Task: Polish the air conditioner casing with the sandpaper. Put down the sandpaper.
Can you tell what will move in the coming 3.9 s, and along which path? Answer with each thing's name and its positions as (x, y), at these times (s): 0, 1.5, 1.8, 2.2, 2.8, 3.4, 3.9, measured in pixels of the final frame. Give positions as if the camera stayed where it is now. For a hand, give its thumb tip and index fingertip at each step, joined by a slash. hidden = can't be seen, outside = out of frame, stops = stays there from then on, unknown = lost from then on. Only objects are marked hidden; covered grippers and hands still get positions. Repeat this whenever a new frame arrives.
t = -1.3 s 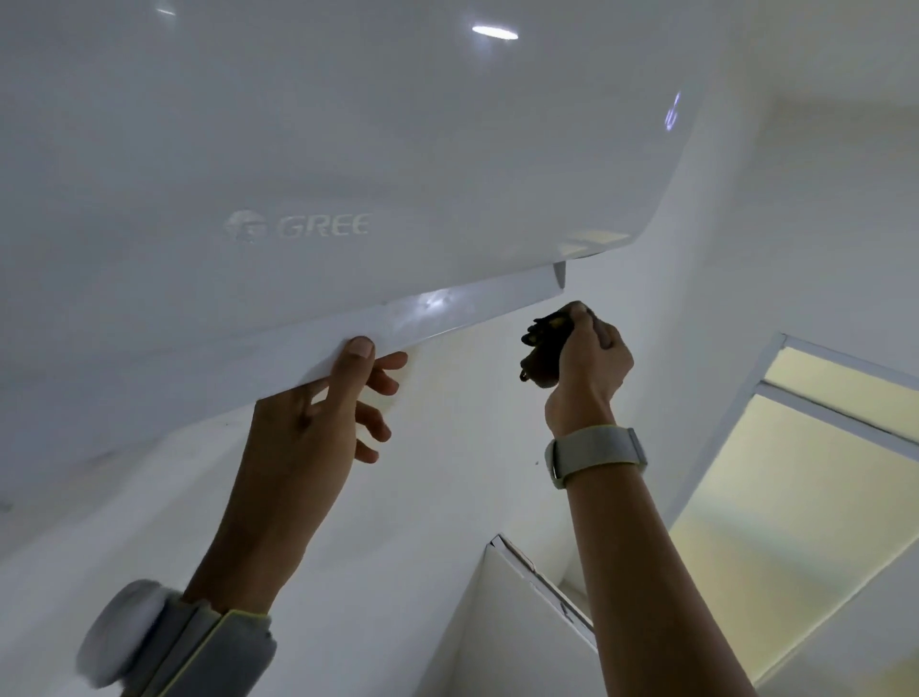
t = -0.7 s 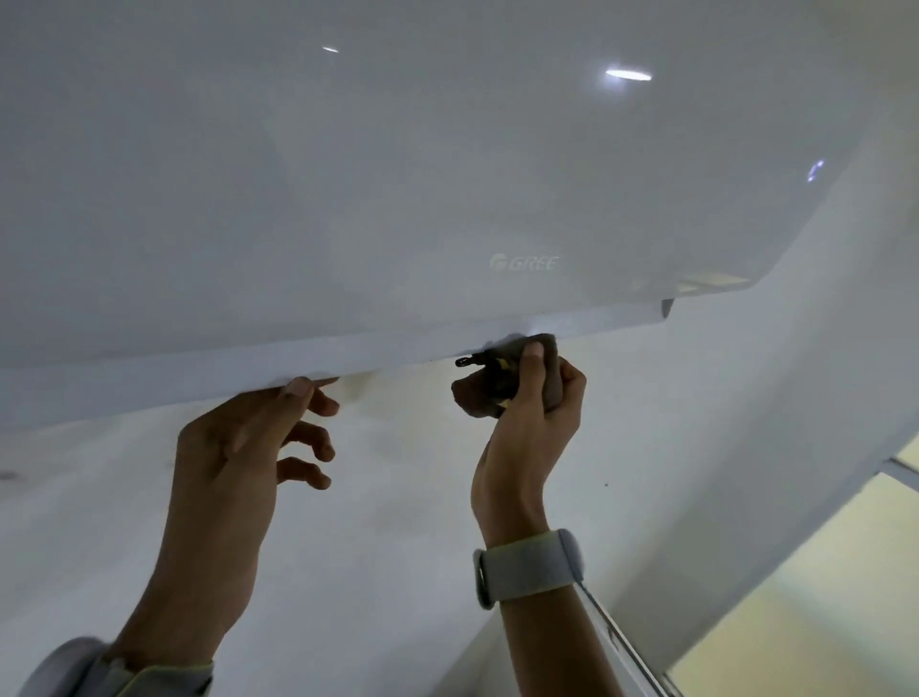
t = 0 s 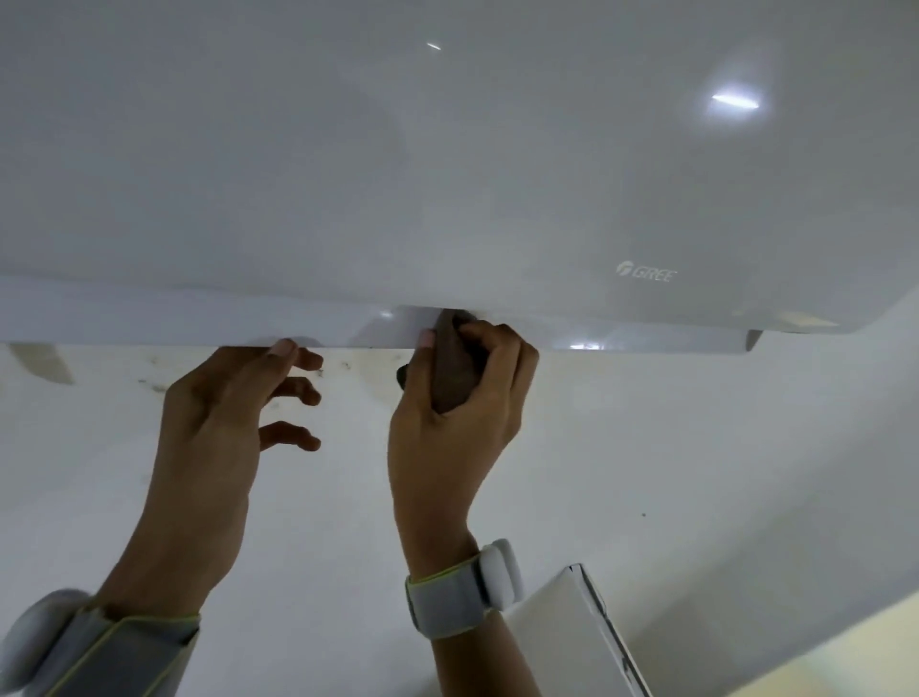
dark brown sandpaper: (451, 364) outside outside outside outside outside outside
left hand: (286, 344)/(309, 341) outside outside outside outside outside outside
right hand: (433, 339)/(455, 334) outside outside outside outside outside outside

